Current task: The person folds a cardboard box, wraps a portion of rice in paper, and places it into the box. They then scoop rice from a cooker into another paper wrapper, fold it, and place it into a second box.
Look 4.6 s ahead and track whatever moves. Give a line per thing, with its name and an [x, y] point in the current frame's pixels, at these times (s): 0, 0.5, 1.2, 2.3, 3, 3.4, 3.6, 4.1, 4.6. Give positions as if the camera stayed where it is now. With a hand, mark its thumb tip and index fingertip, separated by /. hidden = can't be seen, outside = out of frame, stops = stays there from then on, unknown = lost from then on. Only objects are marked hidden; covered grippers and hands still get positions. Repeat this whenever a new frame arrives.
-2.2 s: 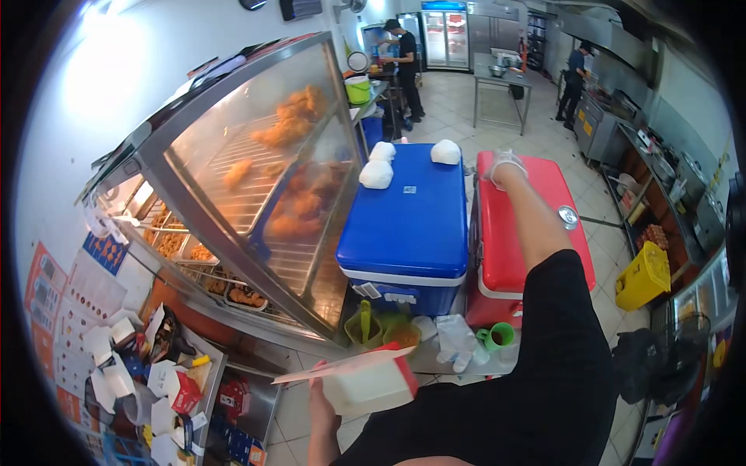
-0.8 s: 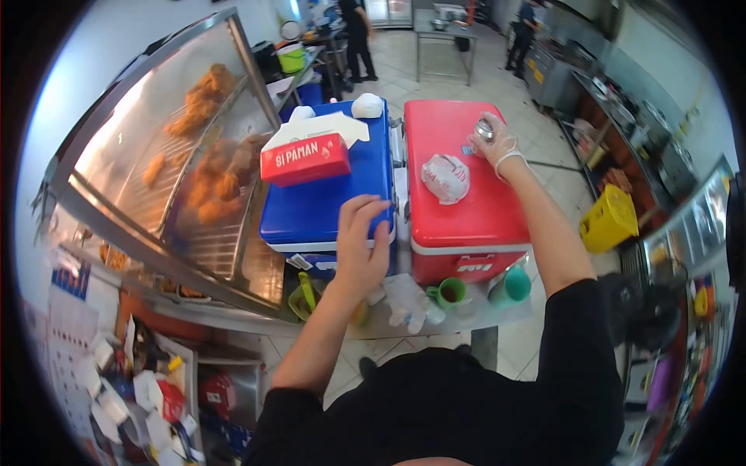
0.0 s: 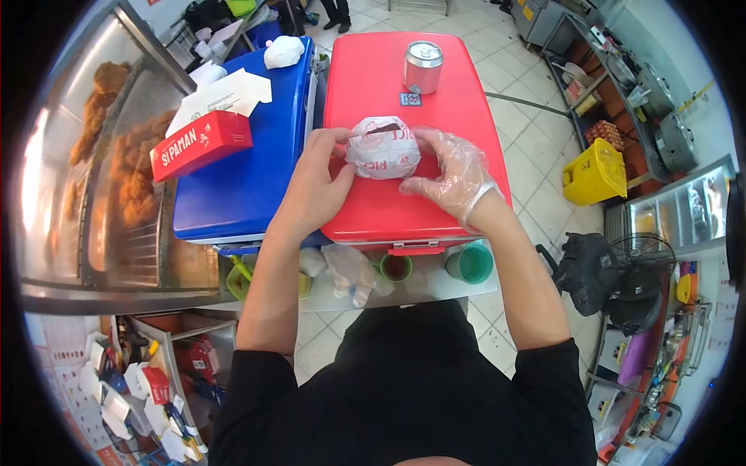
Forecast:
brown rice portion in printed paper wrapper: [382, 148] [382, 147] [395, 151] [395, 161] [384, 162] [382, 169] stops
left hand: [350, 165]/[354, 131] [343, 165]/[341, 139] [369, 187]/[359, 119] [354, 193]/[373, 177] [342, 210]/[334, 206] [341, 224]/[317, 205] [344, 227]/[313, 210] [338, 231]/[333, 220] [343, 229]/[335, 221]
right hand: [406, 181]/[417, 139] [416, 169]/[425, 163] [439, 170]/[437, 121] [431, 215]/[419, 204] [428, 202]/[435, 195] [428, 217]/[439, 199] [431, 220]/[435, 198] [417, 202]/[399, 183] [541, 189]/[543, 169]

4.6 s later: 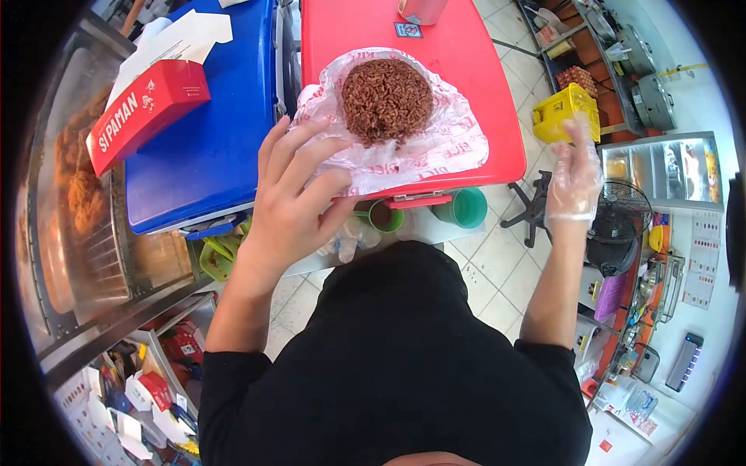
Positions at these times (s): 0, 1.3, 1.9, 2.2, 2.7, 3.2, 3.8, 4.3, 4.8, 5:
brown rice portion in printed paper wrapper: [388, 116] [383, 89] [363, 87] [359, 86] [381, 76] [386, 94] [392, 118] [390, 123] [380, 83] [380, 86]
left hand: [346, 190]/[339, 182] [341, 57]/[334, 21] [375, 24]/[360, 24] [365, 18]/[348, 23] [351, 77]/[354, 49] [333, 63]/[321, 44] [322, 124]/[327, 116] [331, 173]/[326, 151] [340, 71]/[316, 82] [335, 66]/[316, 62]
right hand: [562, 141]/[565, 122] [433, 67]/[425, 34] [374, 129]/[376, 79] [377, 121]/[375, 75] [400, 23]/[413, 1] [435, 54]/[422, 43] [461, 108]/[442, 95] [448, 165]/[448, 140] [435, 77]/[422, 64] [433, 76]/[432, 71]

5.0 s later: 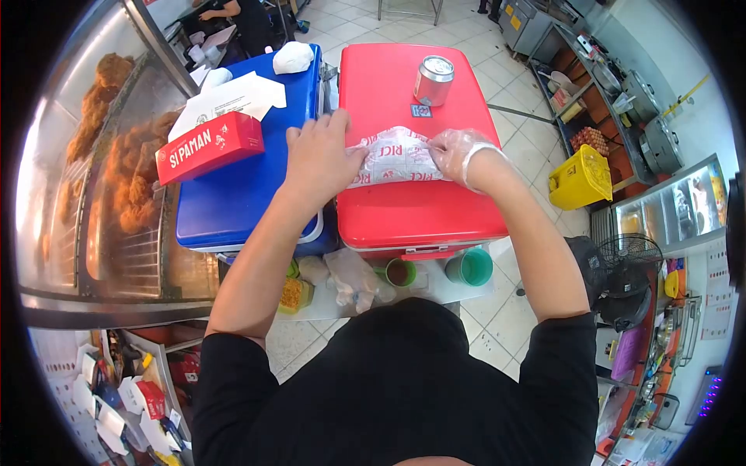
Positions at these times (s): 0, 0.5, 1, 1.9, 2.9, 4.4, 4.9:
brown rice portion in printed paper wrapper: [396, 157] [399, 159] [399, 153] [403, 163] [594, 199] [558, 93] [488, 28]
left hand: [363, 141]/[350, 136] [355, 179]/[359, 156] [355, 168]/[357, 158] [369, 158]/[363, 159] [604, 236]/[602, 204] [558, 83]/[555, 87] [480, 21]/[477, 25]
right hand: [437, 150]/[439, 145] [447, 176]/[439, 145] [443, 160]/[436, 149] [441, 169]/[433, 157] [589, 198]/[584, 181] [554, 95]/[556, 94] [492, 21]/[483, 31]

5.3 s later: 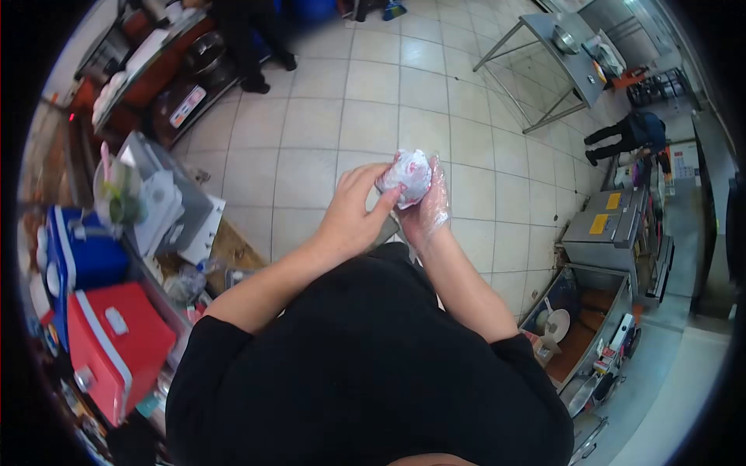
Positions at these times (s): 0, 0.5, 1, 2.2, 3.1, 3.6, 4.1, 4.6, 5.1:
brown rice portion in printed paper wrapper: [407, 177] [410, 49] outside outside outside outside outside stops
left hand: [394, 188]/[387, 160] [414, 33]/[403, 36] outside outside outside outside outside outside outside
right hand: [435, 156]/[403, 150] [422, 27]/[412, 34] outside outside outside outside outside outside outside

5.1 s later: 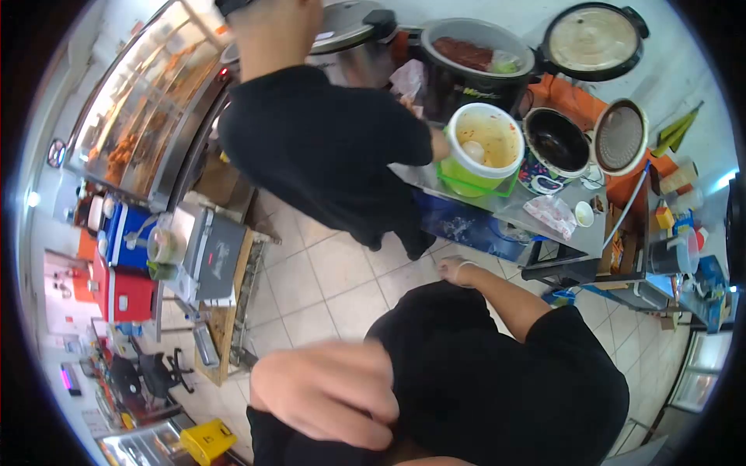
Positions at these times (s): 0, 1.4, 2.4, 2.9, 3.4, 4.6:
left hand: [365, 427]/[383, 432] [413, 327]/[431, 331] [410, 346]/[407, 348] [366, 328]/[367, 330] [334, 394]/[335, 396] [402, 264]/[398, 264]
right hand: [437, 271]/[440, 267] [460, 246]/[462, 242] [478, 184]/[477, 191] outside [336, 377]/[331, 367] [523, 309]/[519, 306]

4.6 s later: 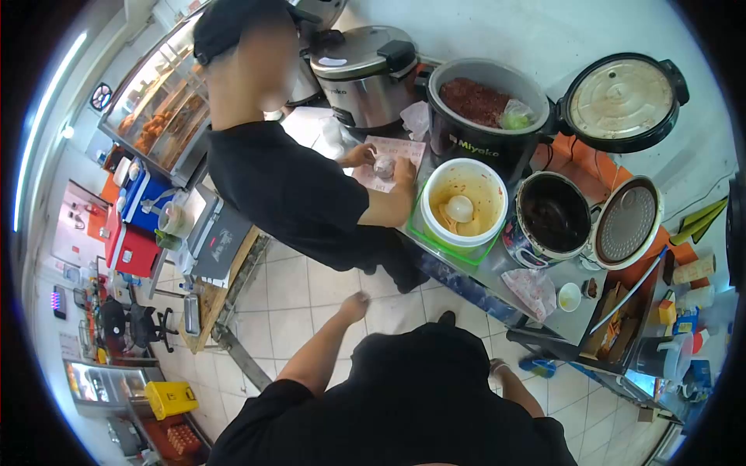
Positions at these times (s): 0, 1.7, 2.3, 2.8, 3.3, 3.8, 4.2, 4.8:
paper-wrapped rice ball: [385, 165] hidden [376, 171] [392, 231] [337, 354] [200, 356] [159, 384] [133, 354]
left hand: [366, 299]/[365, 298] [457, 433]/[456, 432] [392, 418]/[393, 418] [384, 462]/[387, 460] [257, 403]/[259, 401] [213, 433]/[219, 432] [143, 394]/[144, 390] [122, 356]/[125, 353]
right hand: [488, 372]/[485, 367] [346, 152]/[344, 140] [375, 186]/[351, 170] [347, 248]/[345, 232] [295, 363]/[296, 350] [176, 359]/[181, 355] [144, 377]/[149, 382] [123, 348]/[126, 352]

